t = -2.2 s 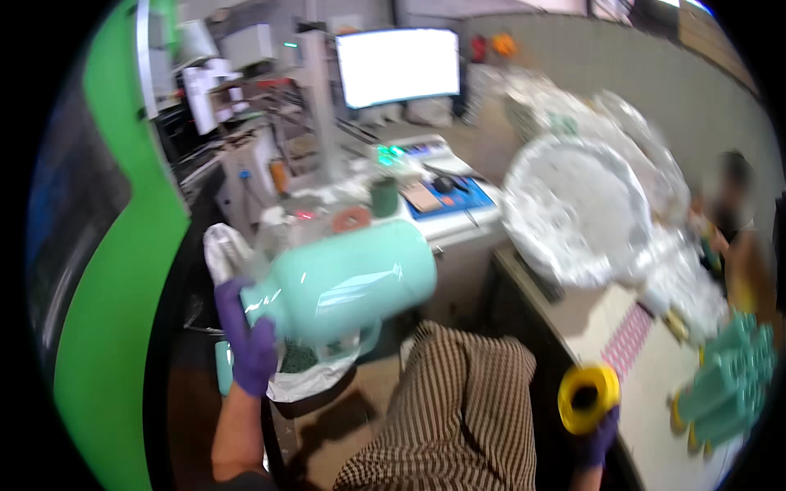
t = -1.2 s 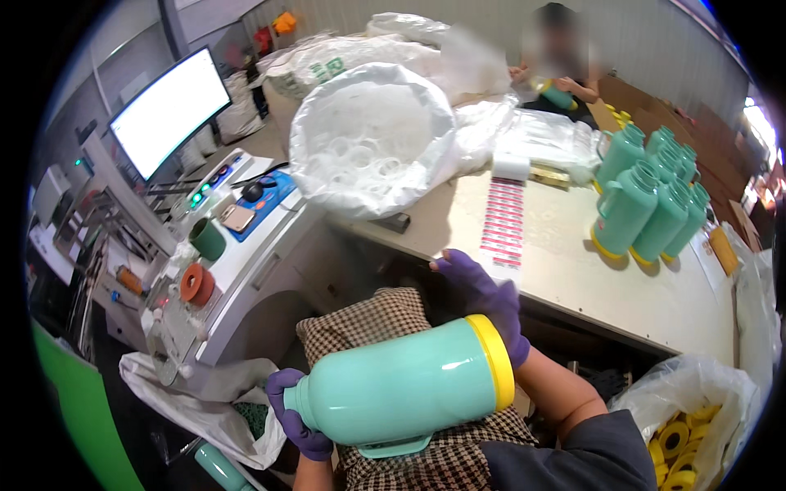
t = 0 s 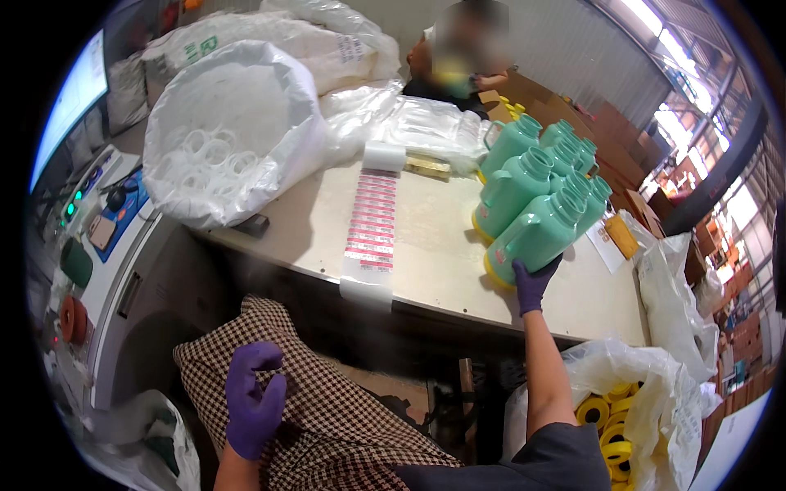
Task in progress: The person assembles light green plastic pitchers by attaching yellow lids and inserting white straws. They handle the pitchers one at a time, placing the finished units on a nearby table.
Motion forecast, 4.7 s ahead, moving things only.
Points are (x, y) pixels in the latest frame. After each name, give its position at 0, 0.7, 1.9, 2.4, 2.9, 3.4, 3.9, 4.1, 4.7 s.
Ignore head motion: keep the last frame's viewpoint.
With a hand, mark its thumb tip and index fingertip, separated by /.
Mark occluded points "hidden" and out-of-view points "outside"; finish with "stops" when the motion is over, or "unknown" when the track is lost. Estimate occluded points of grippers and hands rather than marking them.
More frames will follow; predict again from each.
light green plastic pitcher: (536, 238) (532, 208) stops
yellow ring-shaped lid: (495, 270) hidden (505, 238) stops
light green plastic pitcher: outside outside (180, 490) (191, 437) (192, 450) (206, 451) (215, 468) (211, 460) (205, 454)
left hand: (278, 381)/(276, 354) (194, 480)/(191, 475) outside (245, 455)/(208, 433) (238, 455)/(203, 432) (216, 460)/(188, 453) (233, 480)/(219, 488) (230, 473)/(214, 482) (225, 466)/(209, 475)
right hand: (513, 260)/(559, 248) (488, 257)/(502, 241) (294, 347)/(276, 339) (246, 457)/(224, 448) (260, 458)/(223, 443) outside (141, 398)/(121, 396) (213, 176)/(212, 168) (269, 146)/(272, 143)

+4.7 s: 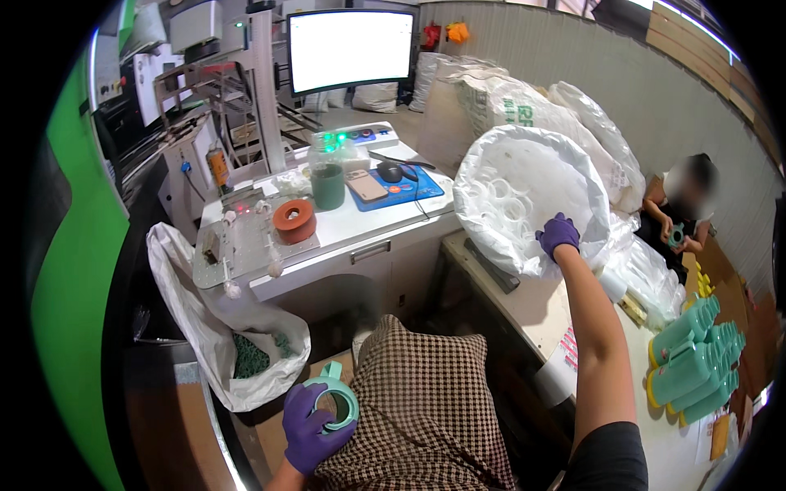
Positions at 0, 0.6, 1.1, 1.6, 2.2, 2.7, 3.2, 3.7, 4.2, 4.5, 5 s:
light green plastic pitcher: (329, 401) (334, 399) (317, 394) (345, 389) (436, 396) (438, 394) (433, 381) (216, 236) (238, 209) stops
red and white sticker: hidden hidden hidden hidden (571, 357) (468, 364) (452, 336) hidden hidden hidden hidden
left hand: (350, 424)/(330, 420) (362, 416)/(327, 376) (374, 423)/(353, 379) (368, 431)/(367, 388) (409, 463)/(439, 474) (411, 451)/(446, 470) (409, 454)/(436, 459) (238, 295)/(202, 285) (269, 247)/(236, 221) (260, 243)/(230, 220) (352, 332)/(334, 293)
right hand: (545, 230)/(546, 228) (455, 358)/(459, 346) (372, 420)/(363, 413) (388, 442)/(373, 430) (571, 363)/(577, 359) (483, 358)/(481, 359) (484, 333)/(500, 313) (453, 359)/(461, 341) (473, 357)/(477, 340) (460, 362)/(469, 347) (457, 359)/(466, 343)

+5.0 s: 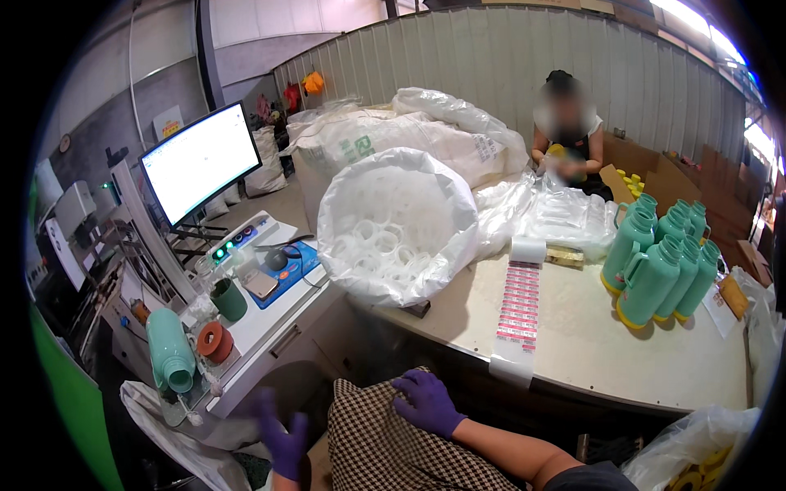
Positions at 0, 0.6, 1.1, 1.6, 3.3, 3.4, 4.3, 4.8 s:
left hand: (301, 417)/(268, 392) (353, 413)/(355, 405) (335, 440)/(328, 431) outside outside outside (359, 453)/(351, 438) (512, 404)/(512, 389)
right hand: (398, 401)/(399, 382) (419, 407)/(413, 385) (397, 420)/(385, 400) (435, 393)/(436, 375) (433, 375)/(430, 359) (433, 376)/(430, 360) (411, 398)/(404, 382) (406, 400)/(406, 375)

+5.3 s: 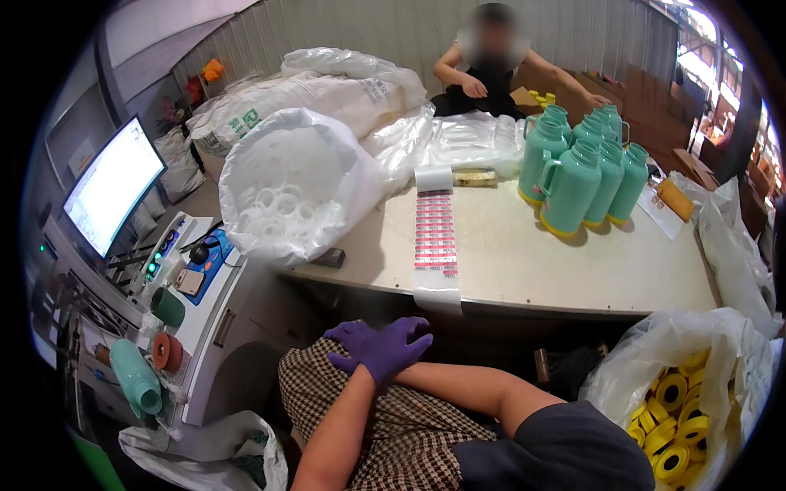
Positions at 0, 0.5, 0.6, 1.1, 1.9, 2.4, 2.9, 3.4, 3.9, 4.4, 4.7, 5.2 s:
white cord: hidden hidden hidden hidden (462, 384) (429, 339) (424, 331) (419, 335) (431, 335) (443, 363) (465, 358) hidden
left hand: (431, 341)/(426, 325) (434, 340)/(430, 326) (442, 344)/(439, 331) (386, 336)/(390, 329) (423, 339)/(418, 321) (435, 341)/(443, 341) (382, 315)/(390, 311) (445, 360)/(448, 337) (441, 347)/(443, 346) (442, 374)/(446, 366) (444, 366)/(441, 339) (442, 354)/(443, 340)
right hand: (332, 359)/(329, 333) (338, 354)/(338, 334) (346, 352)/(347, 335) (453, 354)/(458, 357) (466, 393)/(470, 391) (445, 319)/(442, 307) (480, 348)/(482, 350) (424, 334)/(422, 339) (452, 345)/(452, 334) (435, 367)/(431, 358) (475, 359)/(473, 362) (530, 323)/(530, 315)

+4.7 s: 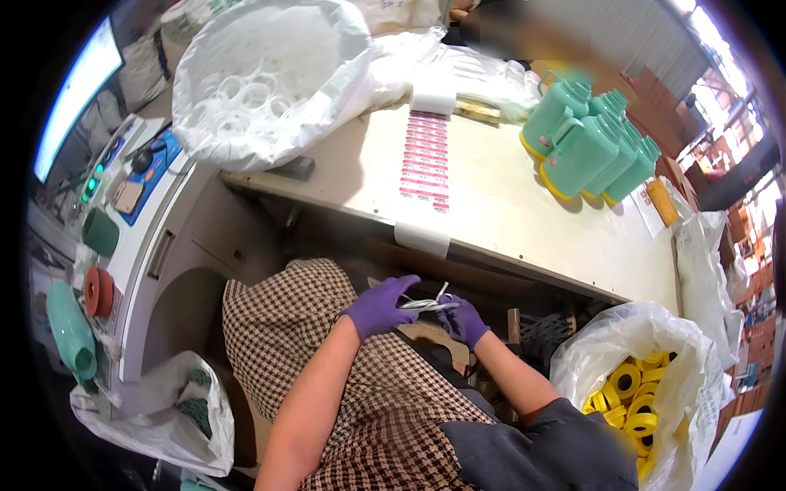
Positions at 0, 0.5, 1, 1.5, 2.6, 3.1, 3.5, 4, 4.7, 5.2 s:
left hand: (415, 314)/(413, 281) (415, 300)/(415, 282) (415, 293)/(415, 279) (413, 292)/(414, 280) (418, 279)/(418, 274) (407, 280)/(407, 269) stops
right hand: (439, 305)/(438, 309) (493, 275)/(494, 266) (433, 330)/(430, 317) outside unknown

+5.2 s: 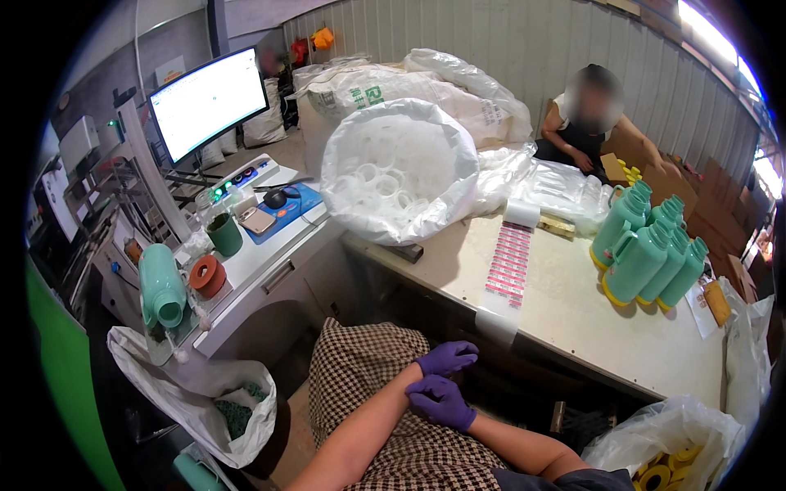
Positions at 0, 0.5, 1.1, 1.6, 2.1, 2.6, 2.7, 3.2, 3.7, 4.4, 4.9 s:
right hand: (412, 399)/(411, 391) (413, 397)/(410, 391) (413, 399)/(410, 392) (414, 399)/(412, 393) (413, 396)/(412, 390) (413, 398)/(411, 392) (413, 397)/(412, 391) (413, 397)/(411, 392) (413, 395)/(411, 391) (432, 432)/(407, 414) outside

